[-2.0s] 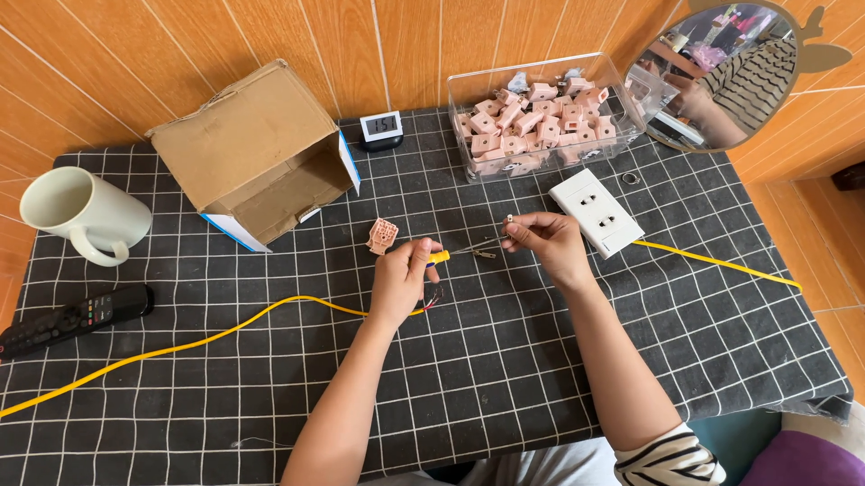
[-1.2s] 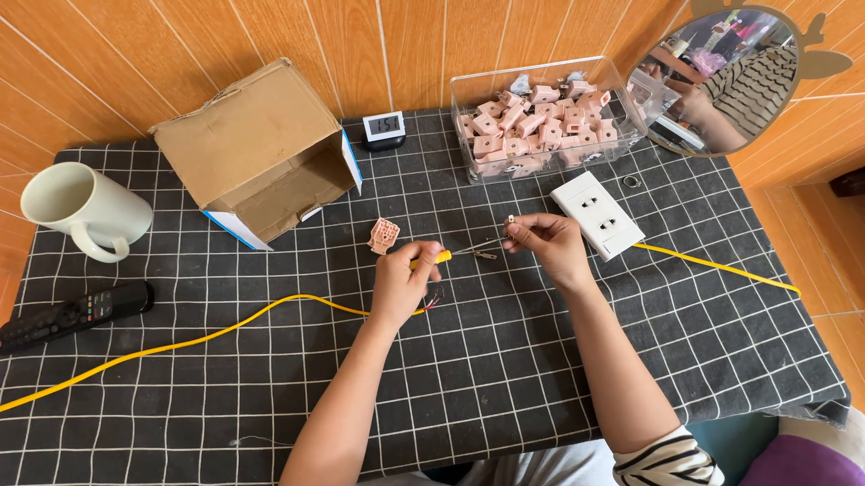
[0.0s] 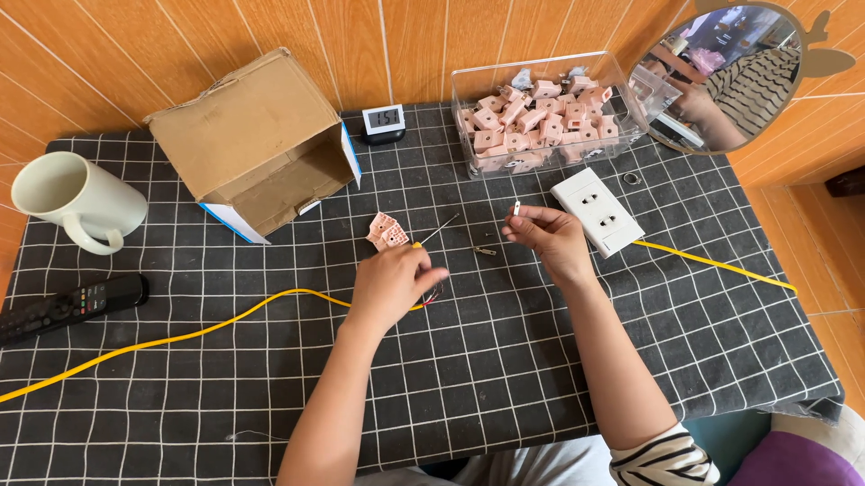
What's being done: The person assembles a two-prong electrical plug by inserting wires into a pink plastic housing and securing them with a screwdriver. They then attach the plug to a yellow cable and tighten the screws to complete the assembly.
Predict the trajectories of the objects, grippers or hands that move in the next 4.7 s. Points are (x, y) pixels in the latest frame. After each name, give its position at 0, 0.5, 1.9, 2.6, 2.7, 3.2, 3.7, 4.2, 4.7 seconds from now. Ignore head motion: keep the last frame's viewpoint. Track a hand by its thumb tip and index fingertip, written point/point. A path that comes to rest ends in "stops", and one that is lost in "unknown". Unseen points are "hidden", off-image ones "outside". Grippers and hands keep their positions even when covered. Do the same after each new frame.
yellow cable: (243, 316) (244, 315) (265, 317) (265, 310) stops
metal plug prong: (515, 213) (516, 214) (479, 243) (469, 255) stops
left hand: (441, 273)/(426, 272) (426, 311)/(422, 309) (456, 273)/(461, 271) (454, 271)/(457, 272) (452, 271)/(457, 273) (455, 280)/(459, 283) stops
right hand: (513, 220)/(513, 210) (513, 220)/(512, 210) (485, 244)/(480, 239) (471, 258)/(467, 250) stops

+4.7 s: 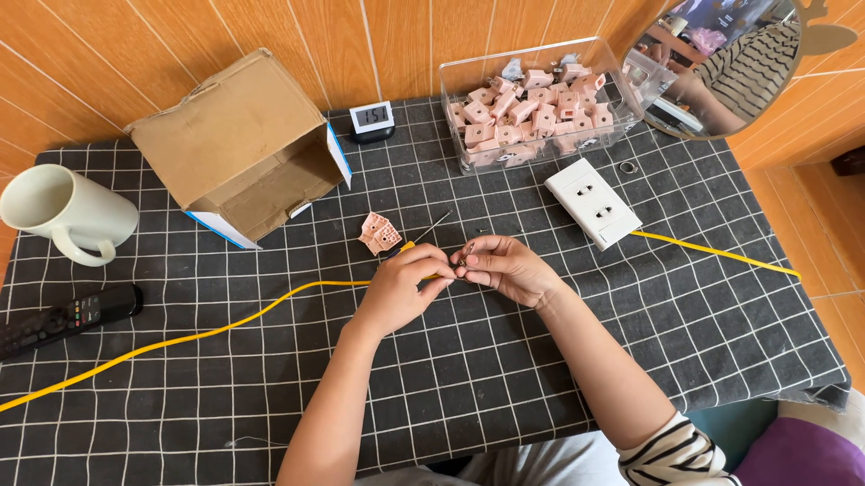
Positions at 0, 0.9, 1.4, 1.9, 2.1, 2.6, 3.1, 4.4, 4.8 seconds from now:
yellow-handled screwdriver: (409, 246) (409, 246) (407, 246) (376, 255) (381, 258) (379, 246) (381, 246) (396, 252) (403, 257)
yellow cable: (258, 313) (260, 315) (248, 326) (250, 332) (243, 334) (247, 330) (246, 330) (256, 331) (266, 325)
metal plug prong: (462, 255) (464, 255) (449, 269) (455, 249) (457, 247) (453, 250) (450, 251) (463, 245) (464, 246)
left hand: (448, 280)/(452, 281) (449, 276)/(449, 276) (401, 257)/(401, 240) (365, 225)/(360, 219) (383, 252)/(378, 238) (372, 237)/(371, 230) (377, 235)/(374, 234) (393, 253)/(399, 250) (389, 250)/(400, 243)
right hand: (467, 257)/(460, 251) (467, 256)/(462, 248) (449, 270)/(447, 264) (465, 245)/(463, 239) (468, 242)/(466, 233) (468, 243)/(466, 237) (466, 244)/(463, 236) (463, 246)/(465, 238) (457, 244)/(459, 237)

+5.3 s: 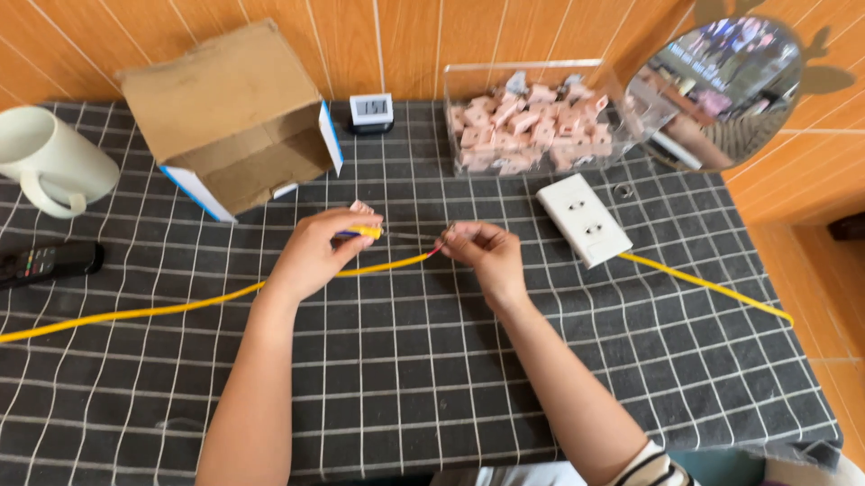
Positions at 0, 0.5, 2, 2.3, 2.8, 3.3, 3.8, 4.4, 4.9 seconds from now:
yellow-handled screwdriver: (374, 232) (374, 242) (399, 305) (395, 305) (388, 300) (359, 265) (392, 273) (391, 269) (396, 276)
yellow cable: (223, 298) (233, 296) (220, 320) (239, 315) (251, 309) (236, 305) stops
metal plug prong: (445, 236) (445, 259) (427, 266) stops
metal plug prong: hidden hidden (460, 246) (446, 244) (470, 223) (444, 258) (473, 254) stops
left hand: (372, 241)/(382, 220) (396, 228)/(397, 222) (417, 285)/(429, 264) (411, 282)/(420, 261) (414, 280)/(423, 277) (375, 281)/(377, 245) (382, 284)/(392, 271) (381, 277)/(390, 261) (381, 284)/(398, 279)
right hand: (445, 233)/(449, 229) (447, 233)/(448, 229) (457, 251)/(466, 248) (449, 251)/(451, 242) (470, 227)/(468, 220) (440, 269)/(439, 261) (481, 257)/(477, 249) (478, 262)/(472, 255) (477, 264)/(472, 258)

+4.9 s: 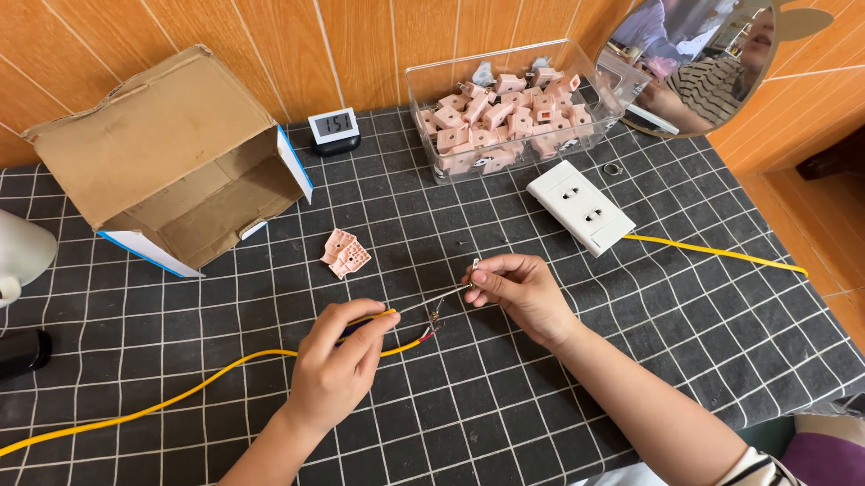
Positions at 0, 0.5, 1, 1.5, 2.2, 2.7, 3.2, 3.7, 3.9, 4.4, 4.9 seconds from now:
yellow-handled screwdriver: (392, 312) (396, 313) (390, 316) (389, 325) (369, 296) (368, 306) stops
yellow cable: (218, 375) (218, 375) (218, 375) (218, 375) (218, 375) (203, 384) (205, 392) (219, 409) (221, 408) stops
metal plug prong: (435, 312) (435, 312) (435, 312) (435, 312) (435, 312) (435, 312) (419, 302) (412, 314) (417, 316) stops
metal plug prong: (473, 273) (476, 272) (472, 278) (470, 282) (482, 258) (476, 261) (470, 269) (459, 287) (457, 291) (447, 303) (450, 306)
left hand: (375, 323)/(394, 315) (386, 329)/(398, 300) (373, 321)/(390, 308) (370, 322)/(389, 316) (366, 304)/(368, 288) (413, 353)/(404, 334) (403, 338)/(401, 334) (419, 351)/(421, 343) stops
right hand: (477, 278)/(470, 272) (479, 274)/(475, 271) (476, 283)/(471, 276) (474, 288)/(470, 282) (484, 258)/(478, 254) (480, 274)/(474, 260) (475, 279)/(471, 269) (466, 292)/(461, 286) (464, 296)/(459, 291) (452, 311)/(451, 305) (450, 319)/(449, 307)

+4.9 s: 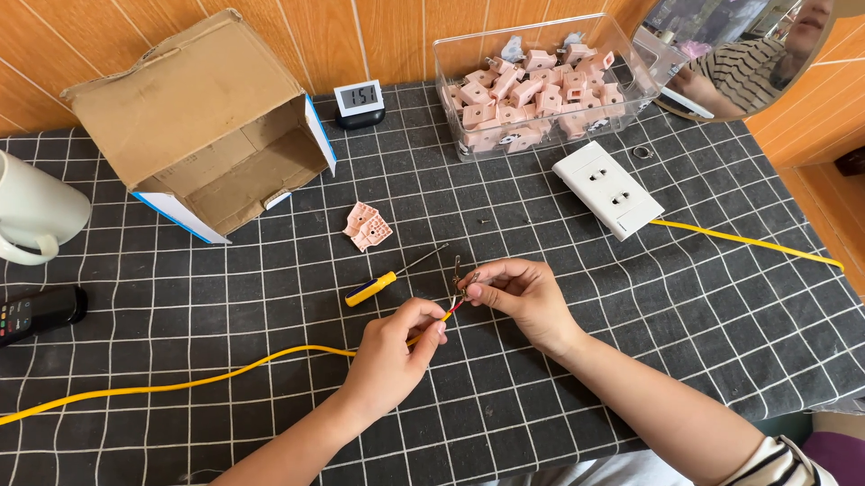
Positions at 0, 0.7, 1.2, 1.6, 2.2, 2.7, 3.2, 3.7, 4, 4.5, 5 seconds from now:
yellow-handled screwdriver: (389, 278) (389, 278) (388, 258) (378, 296) (385, 296) (386, 297) (386, 301) (353, 267) (342, 271) (313, 282) (313, 282)
yellow cable: (253, 364) (247, 358) (240, 357) (231, 360) (234, 358) (237, 357) (239, 354) (231, 354) (230, 351) (233, 347) (221, 335)
metal plug prong: (457, 271) (457, 274) (460, 273) (462, 275) (461, 276) (463, 275) (464, 270) (461, 270) (459, 281) (435, 255) (427, 248)
metal plug prong: (472, 281) (471, 283) (470, 280) (471, 281) (470, 282) (470, 282) (473, 278) (469, 277) (465, 285) (439, 248) (430, 244)
left hand: (441, 327)/(443, 322) (442, 322)/(440, 314) (353, 265)/(375, 255) (367, 285)/(374, 289) (380, 314)/(388, 275) (380, 309)/(395, 315) (384, 310)/(398, 297) (354, 276)/(359, 262) (382, 290)/(383, 277) (402, 301)/(408, 294) (369, 292)/(392, 282)
right hand: (471, 294)/(471, 282) (473, 288)/(459, 288) (470, 282)/(461, 279) (469, 283)/(460, 280) (474, 286)/(467, 281) (473, 285)/(468, 282) (473, 280)/(469, 277) (468, 277)/(465, 276) (465, 294)/(459, 285) (497, 283)/(461, 258) (480, 311)/(452, 300)

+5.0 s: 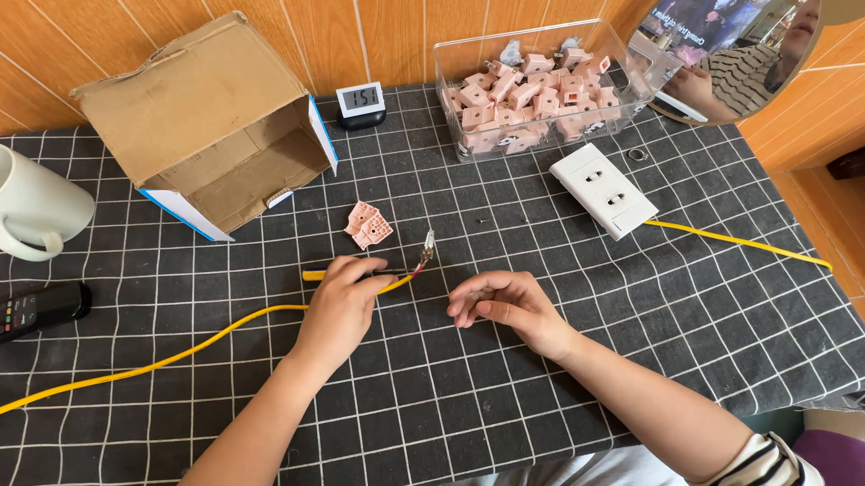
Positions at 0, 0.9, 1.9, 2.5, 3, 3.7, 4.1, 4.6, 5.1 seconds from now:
yellow cable: (224, 331) (188, 358) (230, 352) (236, 348) (242, 359) (244, 353) (249, 358) (252, 367) (253, 365)
metal plug prong: (427, 247) (378, 211) (423, 250) (430, 253) (448, 253) (469, 256) (468, 262) stops
metal plug prong: (430, 243) (392, 217) (430, 253) (434, 256) (454, 259) (475, 257) (477, 263) stops
pink ribbed plug housing half: (374, 229) (374, 229) (462, 285) (464, 292) (473, 275) (479, 270) (471, 272) stops
pink plug housing half: (359, 219) (359, 219) (434, 282) stops
left hand: (370, 290)/(392, 281) (328, 252)/(328, 227) (368, 289)/(380, 258) (390, 286)/(392, 269) (402, 286)/(417, 284) (422, 315)/(448, 291) (405, 323)/(446, 291) (414, 332)/(449, 301) (411, 330)/(448, 297)
right hand: (479, 308)/(452, 297) (387, 311)/(375, 280) (444, 351)/(429, 331) (464, 318)/(467, 274) (481, 294)/(474, 258) (468, 287)/(455, 264) (469, 292)/(451, 263) (469, 285)/(451, 284) (470, 287)/(453, 274)

